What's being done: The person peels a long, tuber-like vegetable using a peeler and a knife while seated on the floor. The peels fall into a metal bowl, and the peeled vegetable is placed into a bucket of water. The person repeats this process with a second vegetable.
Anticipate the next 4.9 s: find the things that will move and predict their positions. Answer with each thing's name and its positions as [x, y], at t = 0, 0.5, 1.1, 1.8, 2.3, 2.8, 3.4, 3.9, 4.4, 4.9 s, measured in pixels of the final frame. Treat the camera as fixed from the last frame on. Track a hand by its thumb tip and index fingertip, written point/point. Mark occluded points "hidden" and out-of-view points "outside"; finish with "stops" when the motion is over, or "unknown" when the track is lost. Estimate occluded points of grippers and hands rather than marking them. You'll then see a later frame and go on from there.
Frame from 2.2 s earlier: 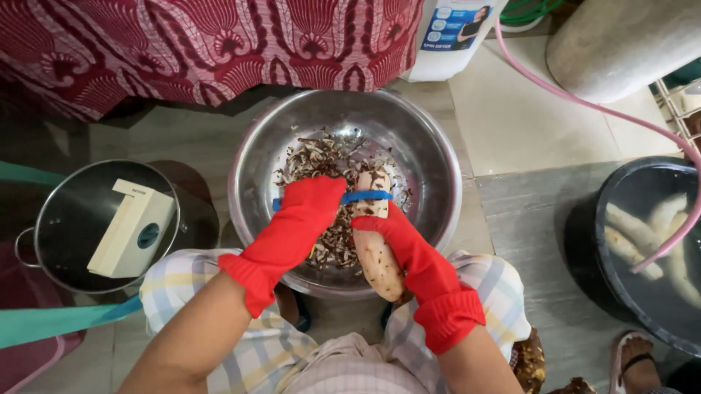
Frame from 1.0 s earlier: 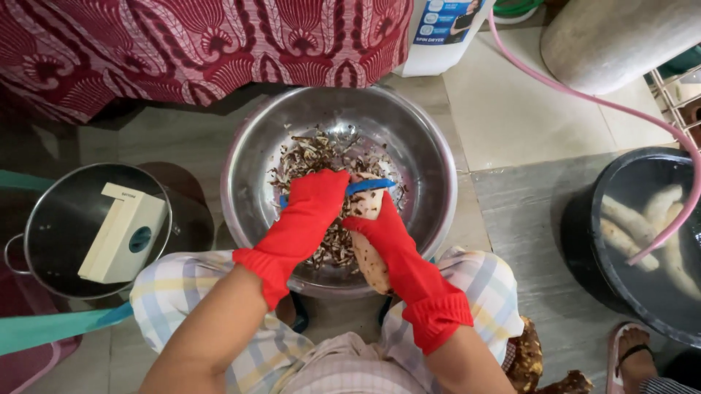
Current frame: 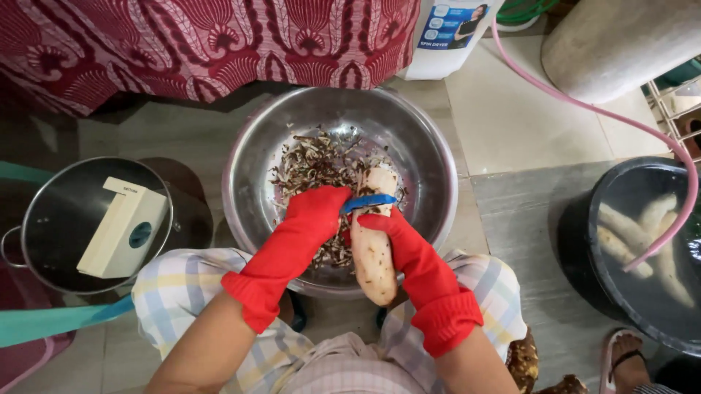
long pale tuber: [373, 236] [377, 238] [376, 239] [389, 184] [408, 157] [413, 143] [403, 157] [402, 162] [397, 170] [396, 174]
blue plastic peeler: [350, 205] [341, 191] [335, 177] [342, 220] [350, 161] [360, 123] [381, 176] [370, 140] [350, 102] [331, 91]
left hand: [338, 214]/[345, 200] [337, 214]/[344, 198] [333, 189]/[336, 185] [376, 224]/[367, 215] [382, 170]/[371, 169] [359, 131]/[359, 134] [382, 184]/[365, 185] [371, 150]/[360, 159] [356, 114]/[344, 122] [330, 97]/[330, 115]
right hand: [361, 216]/[357, 202] [371, 233]/[357, 214] [380, 224]/[358, 222] [439, 172]/[411, 156] [435, 113]/[393, 114] [438, 119]/[401, 121] [425, 122]/[389, 135] [416, 121]/[381, 126] [411, 127]/[376, 147] [408, 128]/[377, 147]

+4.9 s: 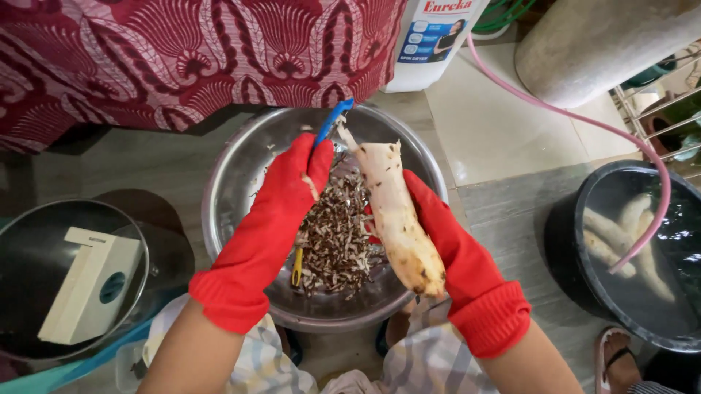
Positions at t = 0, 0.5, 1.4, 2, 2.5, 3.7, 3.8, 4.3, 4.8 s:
long pale tuber: [396, 218] [406, 201] [394, 204] [405, 201] [406, 201] [395, 210] [395, 207] [405, 201] [404, 193]
blue plastic peeler: [322, 135] [387, 226] [342, 146] [391, 215] [389, 226] [343, 148] [331, 142] [388, 221] [361, 177]
left hand: [323, 144]/[321, 158] [390, 240]/[369, 238] [331, 165]/[343, 164] [393, 225]/[374, 227] [392, 237]/[371, 236] [354, 160]/[342, 180] [329, 141]/[328, 160] [389, 229]/[369, 229] [366, 191]/[360, 194]
right hand: [407, 170]/[373, 189] [416, 176]/[381, 183] [412, 163]/[377, 181] [428, 156]/[391, 170] [428, 165]/[396, 167] [380, 179]/[386, 158] [392, 179]/[384, 159] [418, 171]/[395, 173] [426, 154]/[389, 166]

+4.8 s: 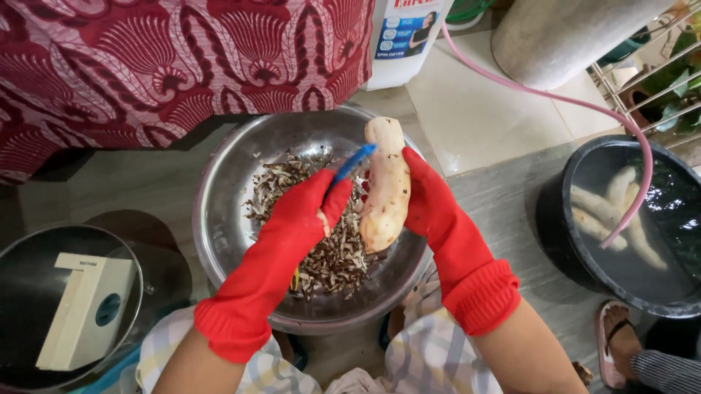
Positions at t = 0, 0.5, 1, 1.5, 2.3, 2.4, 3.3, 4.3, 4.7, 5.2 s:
long pale tuber: [387, 186] [385, 194] [385, 193] [381, 194] [376, 204] [377, 208] [398, 188] [390, 191] [373, 192] [362, 201]
blue plastic peeler: [341, 174] [374, 227] [327, 164] [327, 162] [329, 150] [300, 143] [328, 241] [340, 257] stops
yellow-handled metal peeler knife: [296, 276] [296, 276] [296, 276] [296, 276] [296, 276] [296, 276] [296, 276] [294, 235] [298, 213] [310, 181]
left hand: [346, 187]/[342, 191] [375, 237]/[353, 237] [335, 176]/[324, 182] [331, 173]/[325, 178] [333, 159]/[327, 173] [310, 150]/[309, 161] [329, 247]/[323, 250] [305, 248]/[301, 245] [309, 221]/[303, 214] [324, 174]/[315, 172]
right hand: [404, 146]/[371, 161] [408, 165]/[391, 165] [386, 156]/[380, 160] [355, 203]/[369, 155] [367, 193]/[362, 168] [374, 202]/[361, 175] [406, 160]/[380, 174] [390, 181]/[376, 193] [354, 201]/[363, 176] [342, 244]/[357, 169]

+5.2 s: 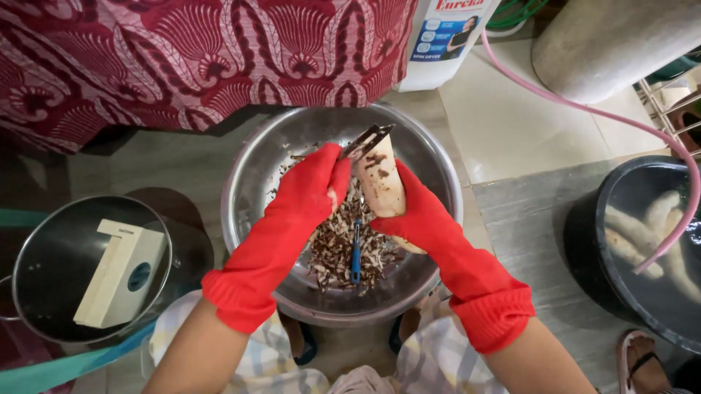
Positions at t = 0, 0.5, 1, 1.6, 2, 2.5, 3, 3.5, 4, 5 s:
yellow-handled metal peeler knife: [343, 158] [330, 166] [335, 169] [345, 156] [348, 162] [343, 159] [344, 164] [345, 158] [346, 174] [353, 171]
left hand: [351, 162]/[342, 160] [362, 175]/[335, 173] [365, 174]/[338, 176] [378, 169]/[343, 160] [378, 161]/[347, 162] [376, 176]/[340, 168] [379, 175]/[347, 165] [377, 171]/[341, 165] [371, 175]/[352, 189] [381, 172]/[355, 176]
right hand: [362, 232]/[384, 161] [362, 238]/[384, 165] [363, 235]/[392, 159] [368, 228]/[395, 151] [376, 224]/[400, 154] [368, 232]/[391, 159] [370, 235]/[392, 164] [369, 232]/[391, 162] [369, 234]/[391, 164] [372, 225]/[392, 160]

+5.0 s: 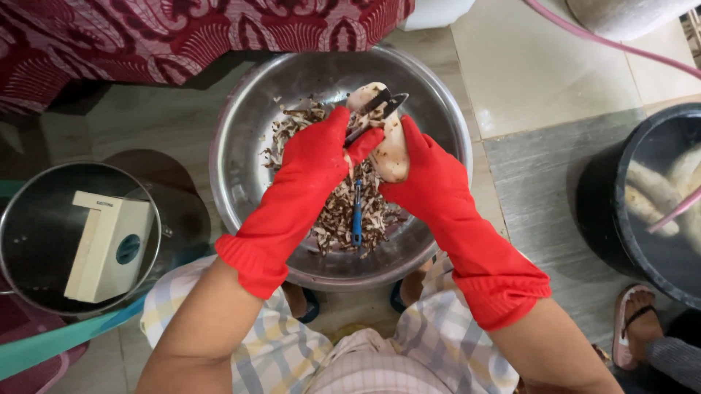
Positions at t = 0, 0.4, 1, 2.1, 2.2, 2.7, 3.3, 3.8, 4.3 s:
long pale tuber: [387, 142] [387, 144] [389, 138] [389, 139] [391, 138] [389, 143] [387, 139] [419, 123] [398, 138]
yellow-handled metal peeler knife: [349, 135] [352, 143] [353, 139] [352, 135] [352, 138] [352, 147] [344, 137] [271, 117] [346, 123]
left hand: [384, 131]/[353, 135] [382, 142]/[355, 152] [388, 154]/[357, 134] [389, 150]/[352, 130] [390, 151]/[353, 131] [386, 150]/[355, 146] [376, 132]/[364, 152] [310, 110]/[268, 131] [354, 127]/[351, 123]
right hand: [374, 191]/[397, 115] [378, 197]/[391, 135] [375, 195]/[394, 134] [371, 198]/[400, 128] [372, 200]/[399, 127] [374, 198]/[395, 142] [371, 197]/[394, 142] [393, 146]/[409, 111] [372, 169]/[385, 122]

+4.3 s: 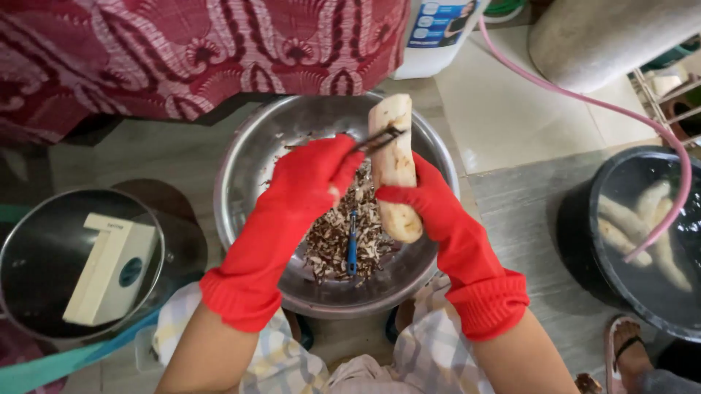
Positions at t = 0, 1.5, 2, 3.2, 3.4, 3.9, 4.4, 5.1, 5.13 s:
long pale tuber: [394, 169] [412, 177] [409, 178] [409, 184] [408, 181] [404, 175] [412, 168] [362, 182] [360, 179]
yellow-handled metal peeler knife: [350, 154] [382, 180] [387, 185] [389, 189] [387, 186] [381, 193] [323, 161] [309, 153] [308, 151]
left hand: [358, 157]/[354, 155] [421, 212]/[403, 123] [422, 209]/[411, 134] [418, 210]/[417, 148] [416, 207]/[414, 147] [413, 199]/[421, 154] [332, 158]/[338, 135] [332, 119]/[317, 115] [334, 119]/[315, 110]
right hand: [372, 194]/[383, 156] [426, 140]/[399, 144] [422, 147]/[398, 151] [419, 140]/[395, 146] [417, 140]/[393, 148] [419, 140]/[395, 148] [438, 139]/[408, 147] [369, 187]/[361, 184] [369, 188]/[362, 184]

